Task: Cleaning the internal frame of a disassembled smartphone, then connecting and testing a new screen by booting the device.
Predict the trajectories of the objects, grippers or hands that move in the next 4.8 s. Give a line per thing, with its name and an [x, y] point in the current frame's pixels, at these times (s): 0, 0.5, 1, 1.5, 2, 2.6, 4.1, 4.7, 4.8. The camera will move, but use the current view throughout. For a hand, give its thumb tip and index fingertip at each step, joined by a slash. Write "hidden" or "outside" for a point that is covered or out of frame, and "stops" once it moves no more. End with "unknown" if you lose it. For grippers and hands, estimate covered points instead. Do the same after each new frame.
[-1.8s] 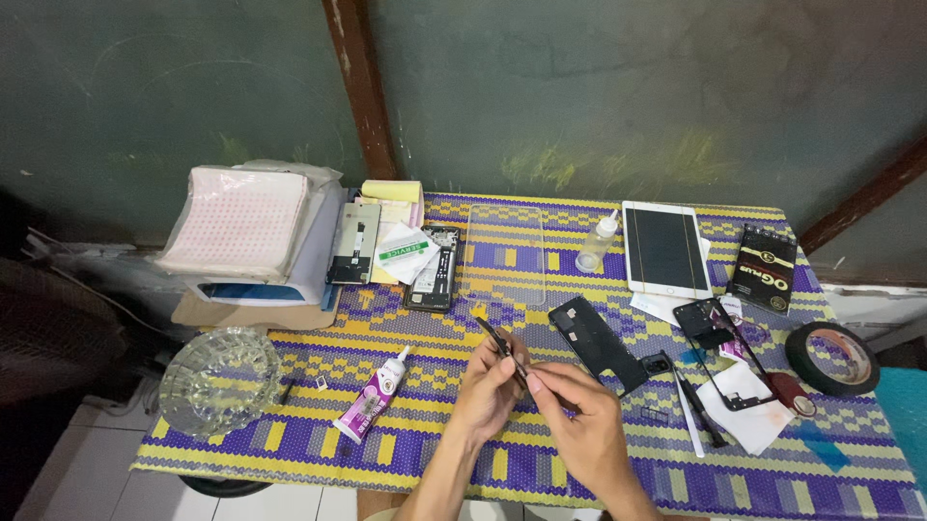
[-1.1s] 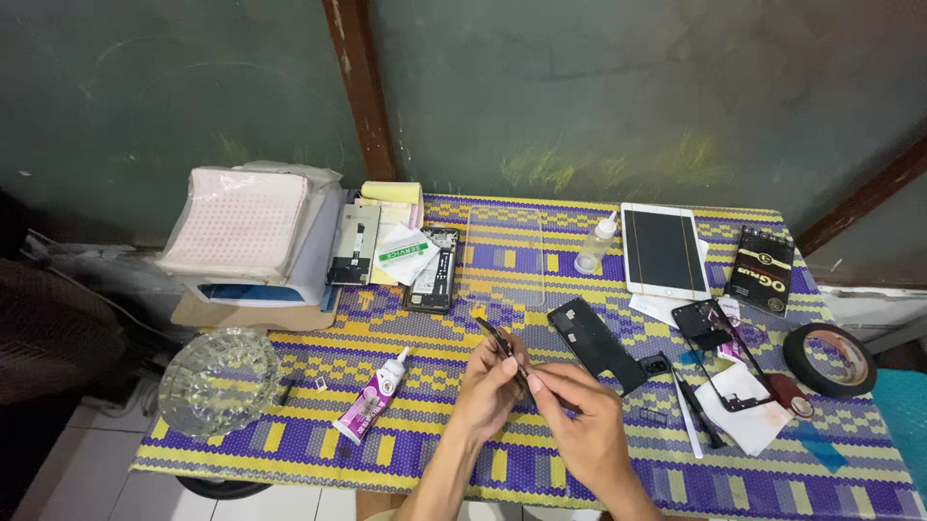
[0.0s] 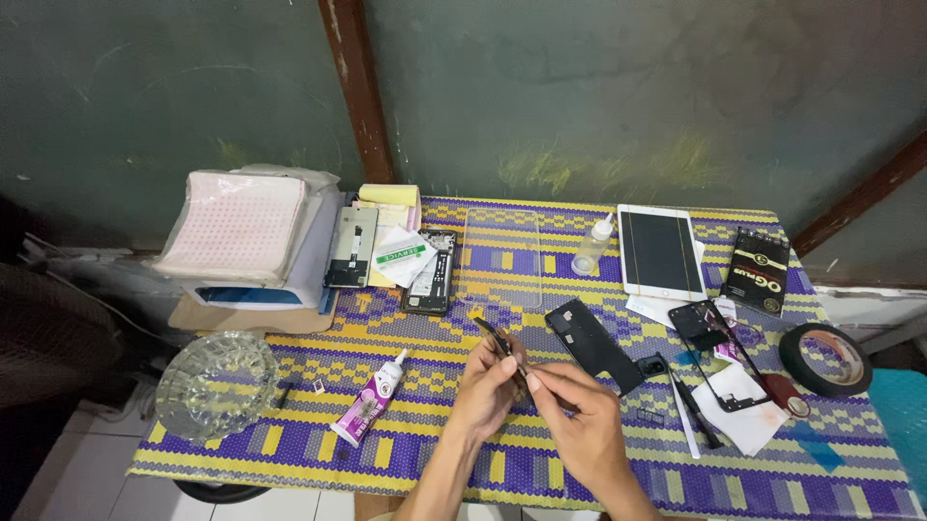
black smartphone with exposed internals: [520, 373] [521, 372] [522, 371] [522, 371] [511, 348] [508, 354] [538, 408] [526, 390] [525, 392]
small black SIM tray: [650, 417] [650, 417] [650, 417] [650, 417] [650, 417] [650, 417] [579, 392] [554, 386] [551, 384]
left hand: [516, 364]/[517, 364] [517, 361]/[519, 364] [519, 362]/[520, 362] [520, 363]/[519, 362] [494, 328]/[497, 320] [491, 349]/[504, 326] [549, 385]/[563, 399] [547, 384]/[549, 383] [543, 384]/[546, 384]
right hand: [532, 390]/[522, 374] [534, 389]/[522, 375] [536, 387]/[524, 375] [536, 388]/[525, 373] [544, 405]/[553, 367] [556, 417]/[547, 404] [594, 418]/[579, 406] [559, 412]/[558, 404] [558, 408]/[556, 406]

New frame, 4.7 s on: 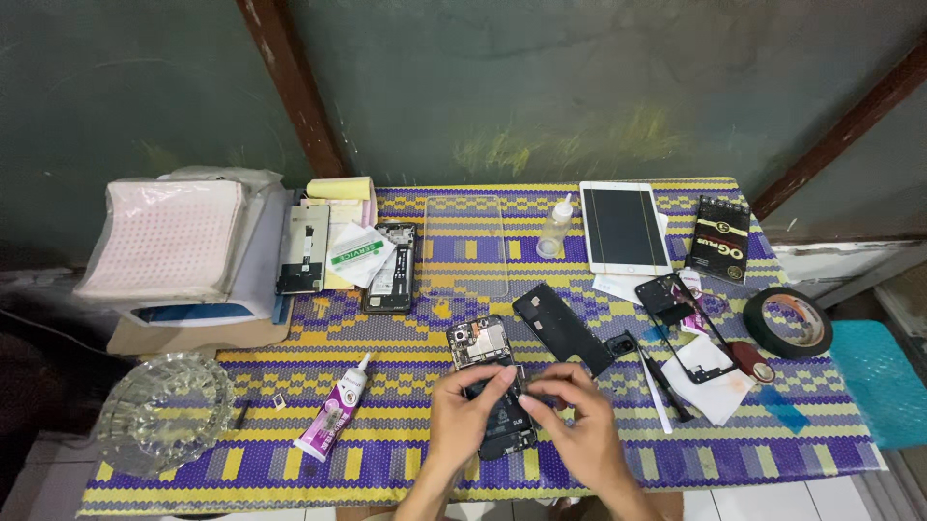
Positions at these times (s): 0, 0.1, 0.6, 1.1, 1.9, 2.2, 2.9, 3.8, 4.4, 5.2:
black smartphone with exposed internals: [492, 388] [491, 391] [473, 399] [472, 396] stops
tiny SIM card: [537, 326] [537, 326] [537, 326] [538, 329] [538, 376] [536, 382] [554, 371] [552, 376] [546, 400] [538, 408]
left hand: [513, 380]/[515, 378] [509, 381]/[512, 380] [488, 389]/[490, 385] [485, 381]/[489, 383] [486, 379]/[489, 388] [487, 380]/[492, 389] [488, 380]/[490, 382] stops
right hand: [527, 407]/[526, 398] [526, 403]/[524, 401] [554, 336]/[545, 326] [541, 336]/[542, 334] [536, 399]/[533, 378] [539, 401]/[537, 385] [562, 378]/[552, 373] [557, 386]/[553, 376] [554, 408]/[546, 417] [539, 425]/[545, 415]

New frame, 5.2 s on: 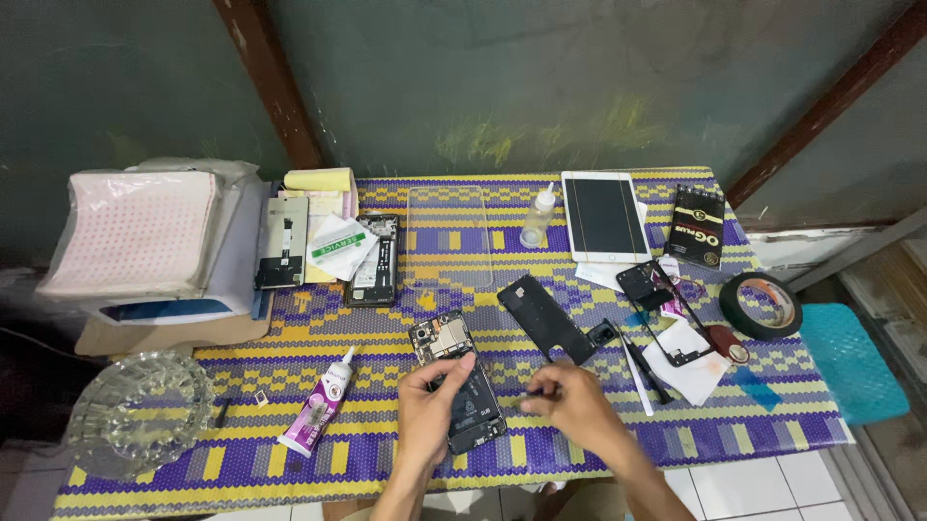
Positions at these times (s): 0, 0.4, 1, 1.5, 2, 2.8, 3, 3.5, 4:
tiny SIM card: [523, 397] [518, 398] [533, 367] [516, 370] [519, 363] [495, 366] [495, 366] [496, 368] [497, 373]
right hand: [525, 413]/[530, 403] [525, 408]/[521, 404] [536, 378]/[530, 385] [523, 383]/[521, 370] [523, 375]/[514, 357] [502, 378]/[500, 365] [501, 377]/[499, 365] [501, 379]/[499, 365] [502, 385]/[497, 373]

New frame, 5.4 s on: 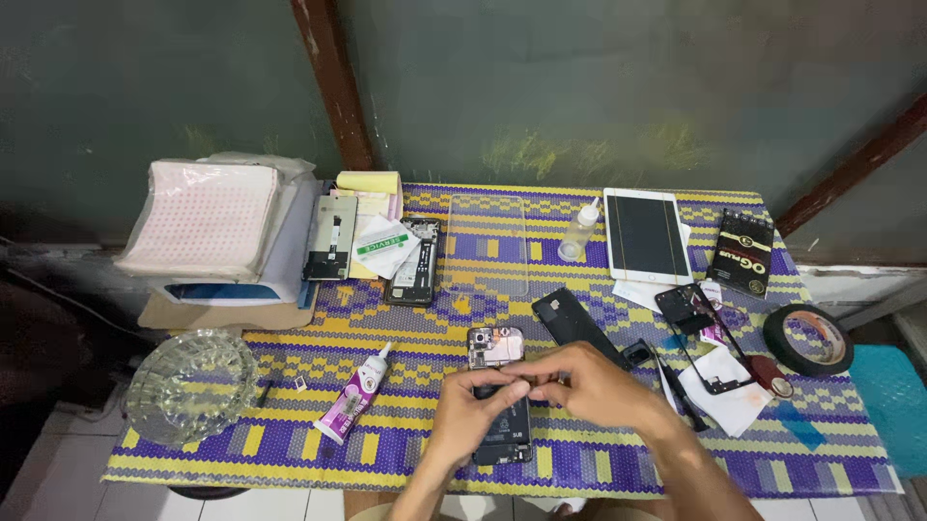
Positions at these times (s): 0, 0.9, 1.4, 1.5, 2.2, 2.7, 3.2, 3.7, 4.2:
black smartphone with exposed internals: [500, 395] [488, 458] [478, 466] [478, 465] [486, 458] [489, 459] [473, 456] stops
small black SIM tray: hidden [542, 409] [539, 406] [538, 406] [534, 403] [539, 403] [510, 389] [508, 386] [505, 381]
left hand: [526, 393]/[523, 390] [530, 418]/[558, 393] [542, 429]/[540, 458] [543, 431]/[540, 453] [547, 434]/[547, 449] [538, 430]/[529, 475] [503, 422]/[564, 430] [498, 424]/[562, 424] [505, 425]/[566, 424]
right hand: [532, 397]/[502, 377] [556, 413]/[541, 397] [547, 430]/[524, 419] [544, 430]/[525, 411] [548, 423]/[533, 399] [549, 421]/[534, 398] [582, 295]/[577, 286] [546, 306]/[553, 312] [556, 310]/[550, 299]

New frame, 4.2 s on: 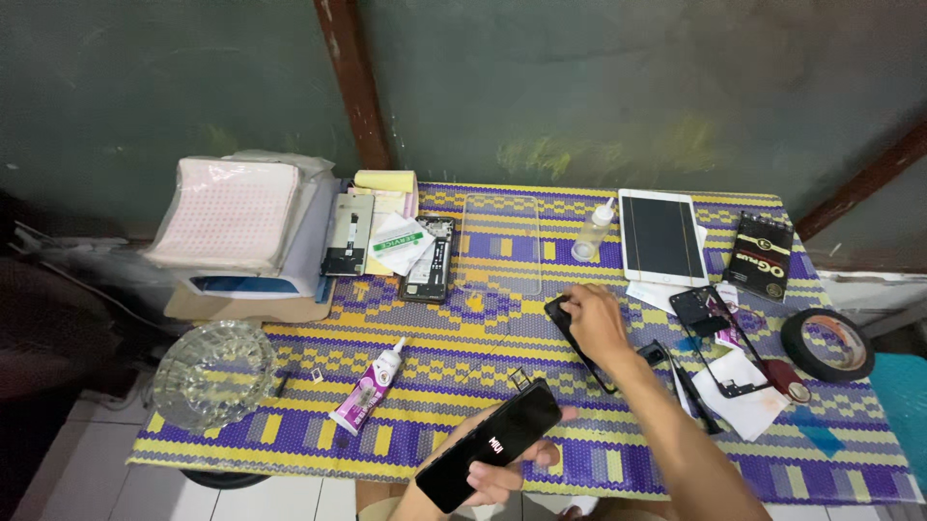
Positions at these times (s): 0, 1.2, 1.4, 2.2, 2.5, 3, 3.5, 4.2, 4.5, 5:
black smartphone with exposed internals: [488, 446] [498, 453] [498, 454] [500, 457] [501, 459] [503, 461] stops
small black SIM tray: [519, 379] [533, 384] [535, 384] [539, 385] [542, 387] [544, 389] [548, 390] [556, 396] stops
left hand: [518, 423]/[579, 424] [532, 427]/[563, 445] [524, 422]/[577, 436] [530, 427]/[584, 436] [531, 425]/[588, 433] [534, 428]/[587, 434] [534, 427]/[583, 436] [534, 429]/[569, 487] [536, 427]/[551, 476] [531, 429]/[561, 467]
right hand: [570, 311]/[564, 301] [551, 391]/[540, 392] [546, 396]/[546, 399] [544, 403]/[544, 381] [550, 401]/[542, 381] [548, 408]/[544, 384] [552, 409]/[541, 381] [563, 410]/[535, 385] [567, 413]/[545, 399] [566, 417]/[544, 403]

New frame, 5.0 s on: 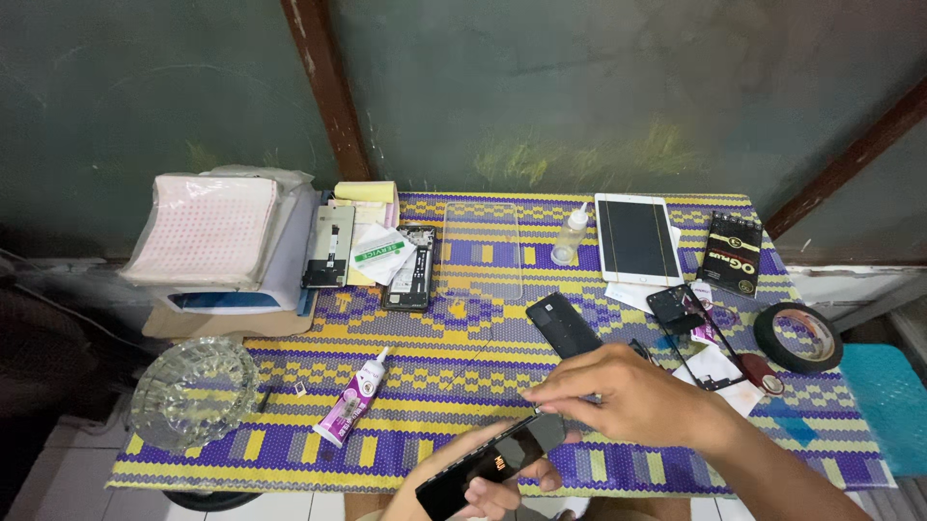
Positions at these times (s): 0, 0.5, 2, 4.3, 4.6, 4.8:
black smartphone with exposed internals: [491, 466] [490, 464] [495, 452] [561, 364] [555, 367] [553, 371]
left hand: [511, 432]/[541, 468] [512, 430]/[536, 482] [525, 405]/[541, 380] unknown
right hand: [544, 418]/[521, 405] [557, 410]/[533, 398] [555, 416]/[538, 403] [566, 417]/[537, 352] [562, 426]/[534, 359] [562, 423]/[537, 359]

